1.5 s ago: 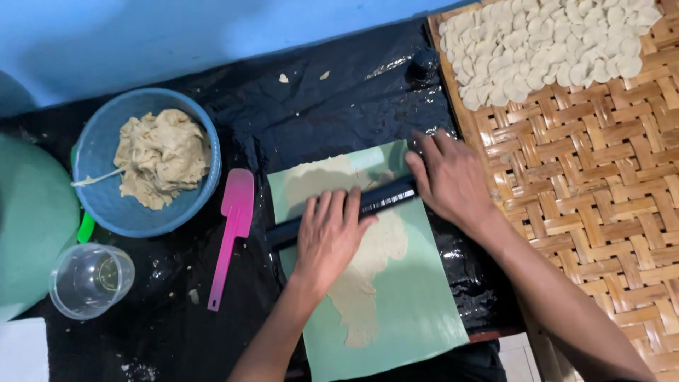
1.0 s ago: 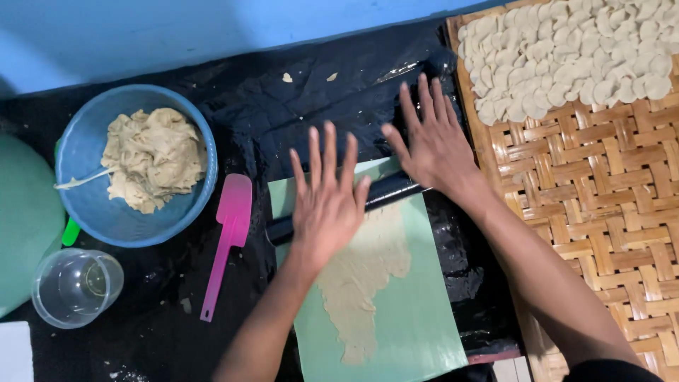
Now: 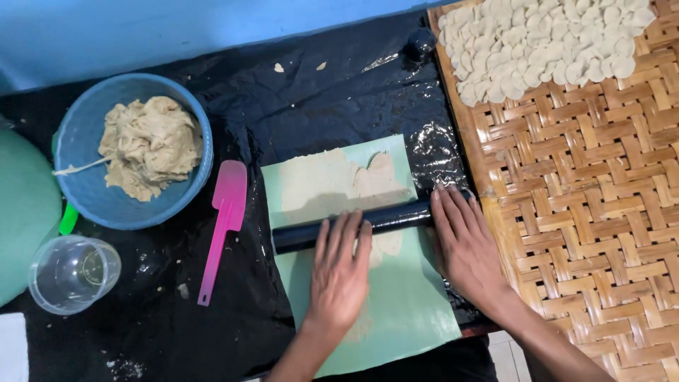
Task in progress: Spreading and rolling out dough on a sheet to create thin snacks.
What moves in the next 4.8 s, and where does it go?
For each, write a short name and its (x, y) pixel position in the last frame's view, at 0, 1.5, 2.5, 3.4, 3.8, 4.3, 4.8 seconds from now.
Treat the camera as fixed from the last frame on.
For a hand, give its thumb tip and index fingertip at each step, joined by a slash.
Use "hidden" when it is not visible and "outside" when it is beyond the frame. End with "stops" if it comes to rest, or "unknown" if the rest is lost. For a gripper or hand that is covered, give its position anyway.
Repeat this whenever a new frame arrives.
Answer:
black rolling pin: (371, 221) (347, 190) (364, 220) (360, 213) (365, 223) (364, 203) (366, 208)
left hand: (361, 250)/(363, 218) (357, 169)/(319, 131) (363, 254)/(346, 216) (362, 230)/(338, 191) (343, 243)/(339, 209) (345, 226)/(338, 194) (349, 229)/(337, 193)
right hand: (434, 230)/(437, 191) (381, 165)/(391, 120) (407, 252)/(413, 209) (397, 233)/(407, 189) (416, 220)/(419, 198) (398, 143)/(402, 113) (395, 198)/(401, 165)

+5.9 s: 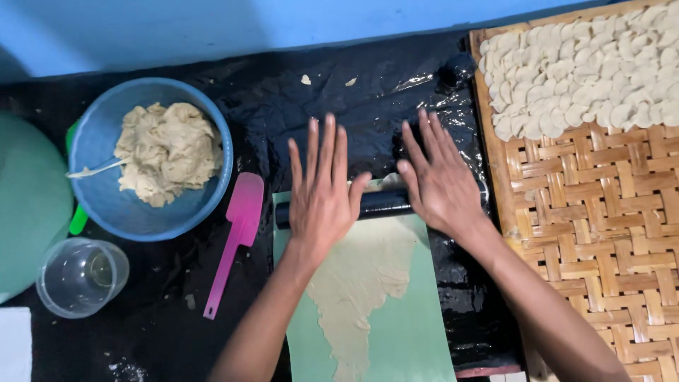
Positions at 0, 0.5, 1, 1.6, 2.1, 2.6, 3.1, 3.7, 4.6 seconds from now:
black rolling pin: (377, 205) (386, 209) (378, 182) (373, 165) (374, 142) (365, 135) (365, 132) (366, 133) (365, 212)
small strip of dough: hidden hidden hidden hidden (387, 160) (390, 142) (377, 155) (371, 202) hidden
left hand: (366, 173)/(338, 127) (371, 223)/(350, 182) (364, 155)/(336, 113) (355, 181)/(338, 150) (341, 144)/(320, 148) (339, 138)/(325, 138) (335, 128)/(319, 135) (339, 130)/(322, 134) (345, 235)/(339, 202)
right hand: (402, 163)/(407, 122) (408, 209)/(417, 169) (395, 141)/(401, 107) (430, 70)/(417, 77) (437, 146)/(435, 131) (409, 151)/(408, 135) (403, 151)/(398, 140) (384, 231)/(375, 220) (407, 191)/(415, 156)

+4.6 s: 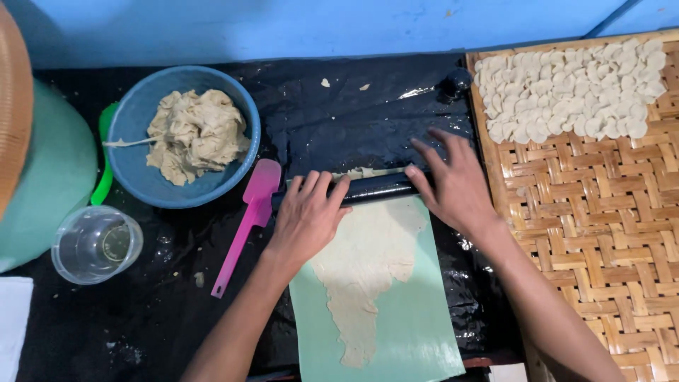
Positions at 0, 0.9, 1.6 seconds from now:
left hand: (350, 211)/(346, 178) (361, 200)/(335, 157) (360, 164)/(332, 124)
right hand: (409, 170)/(416, 140) (408, 175)/(420, 136) (399, 145)/(408, 110)

